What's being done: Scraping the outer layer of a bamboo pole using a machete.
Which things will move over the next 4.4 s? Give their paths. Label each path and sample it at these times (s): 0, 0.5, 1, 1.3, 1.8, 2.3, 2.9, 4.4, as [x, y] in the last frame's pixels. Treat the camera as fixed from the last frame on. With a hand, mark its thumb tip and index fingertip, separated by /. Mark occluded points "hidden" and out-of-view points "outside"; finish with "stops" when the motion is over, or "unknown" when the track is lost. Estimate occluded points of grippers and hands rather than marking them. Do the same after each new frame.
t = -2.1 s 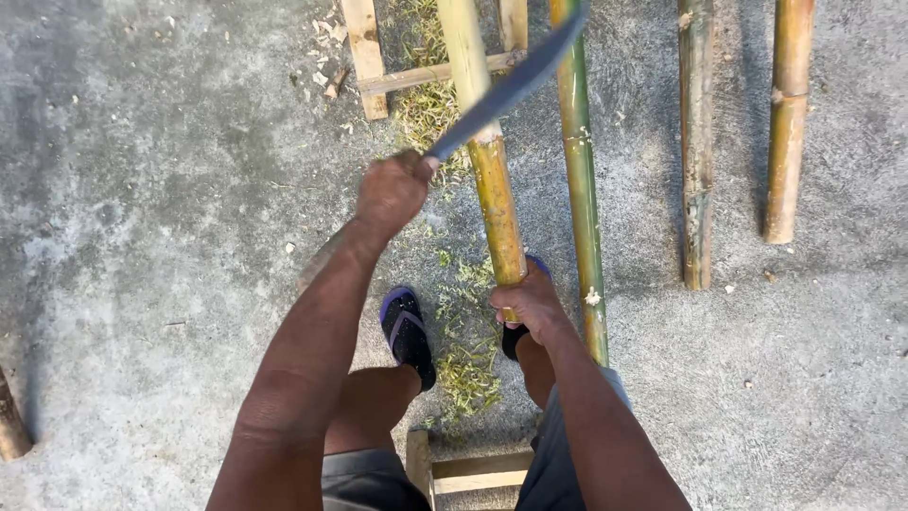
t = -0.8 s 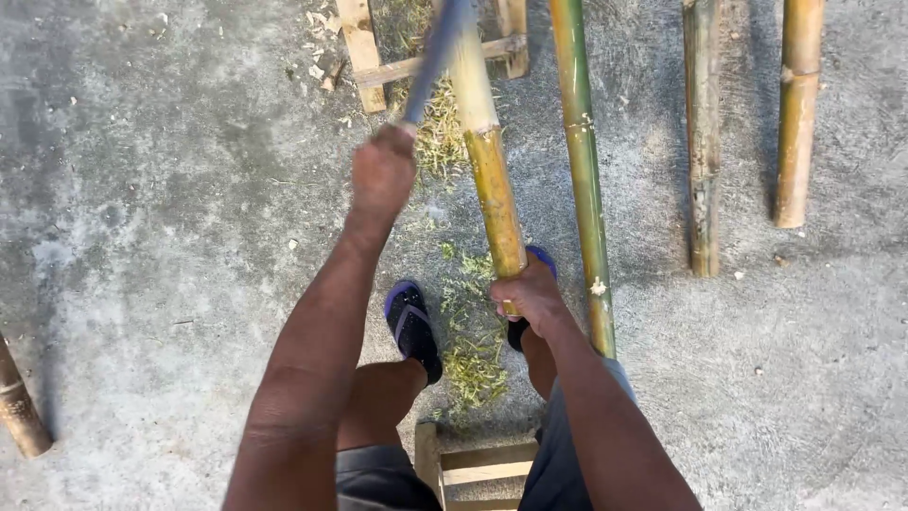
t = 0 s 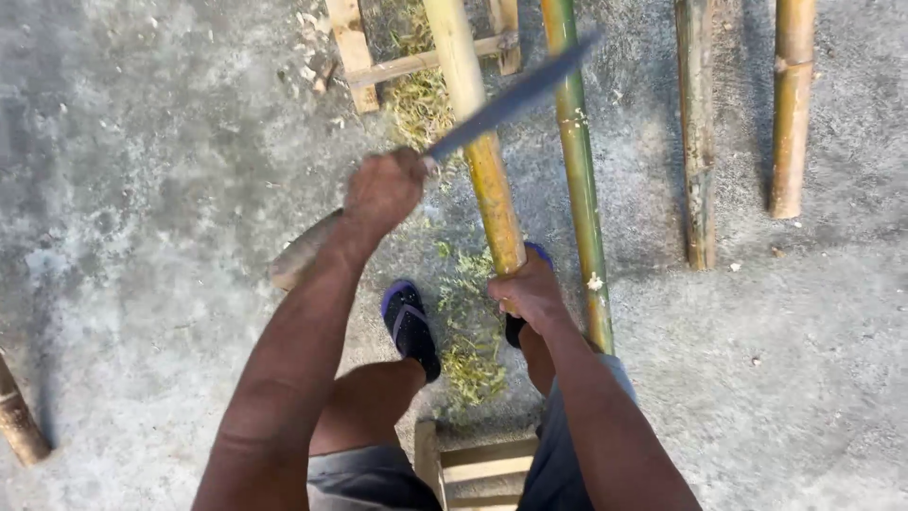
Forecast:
long machete with wooden handle: [451, 142] [410, 88] [452, 135] [462, 159] [416, 89] [462, 155] [433, 82] [422, 72]
left hand: [438, 161]/[419, 172] [409, 123]/[408, 144] [438, 150]/[422, 156] [437, 157]/[423, 175] [414, 123]/[412, 146] [437, 152]/[425, 164] [421, 117]/[421, 139] [413, 106]/[418, 128]

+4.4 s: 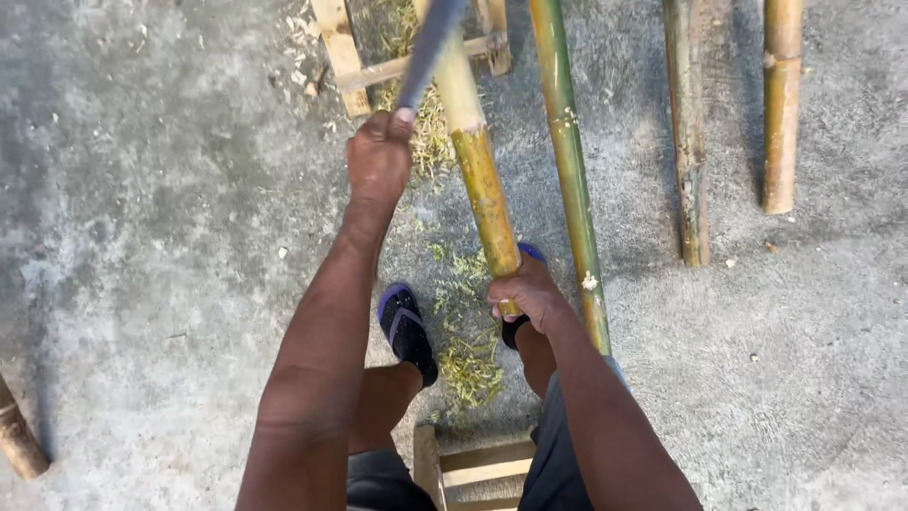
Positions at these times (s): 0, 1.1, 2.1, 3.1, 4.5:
long machete with wooden handle: [416, 78] [467, 223] [481, 243] [525, 177] [534, 197]
partly scraped yellow bamboo pole: [470, 133] [480, 152] [522, 155] stops
left hand: [407, 111]/[413, 133] [460, 261]/[458, 255] [433, 315]/[415, 276] [415, 221]/[409, 207] [421, 213]/[413, 200]
right hand: [488, 294]/[489, 266] [498, 331]/[500, 300] [542, 358]/[549, 319] [541, 348]/[550, 297] [544, 353]/[546, 304]

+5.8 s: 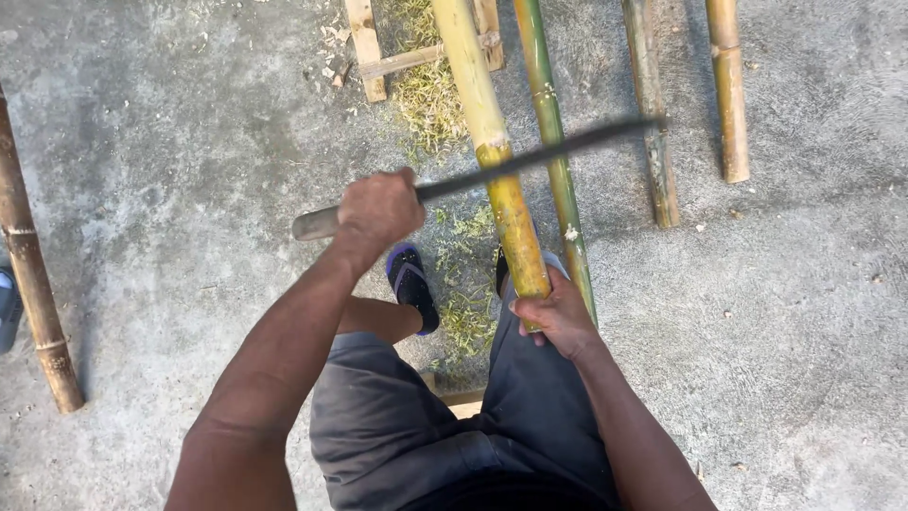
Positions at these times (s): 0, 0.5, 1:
long machete with wooden handle: [481, 176] [484, 207] [463, 156]
left hand: [407, 196]/[399, 194] [404, 219]/[404, 206] [414, 206]/[398, 195]

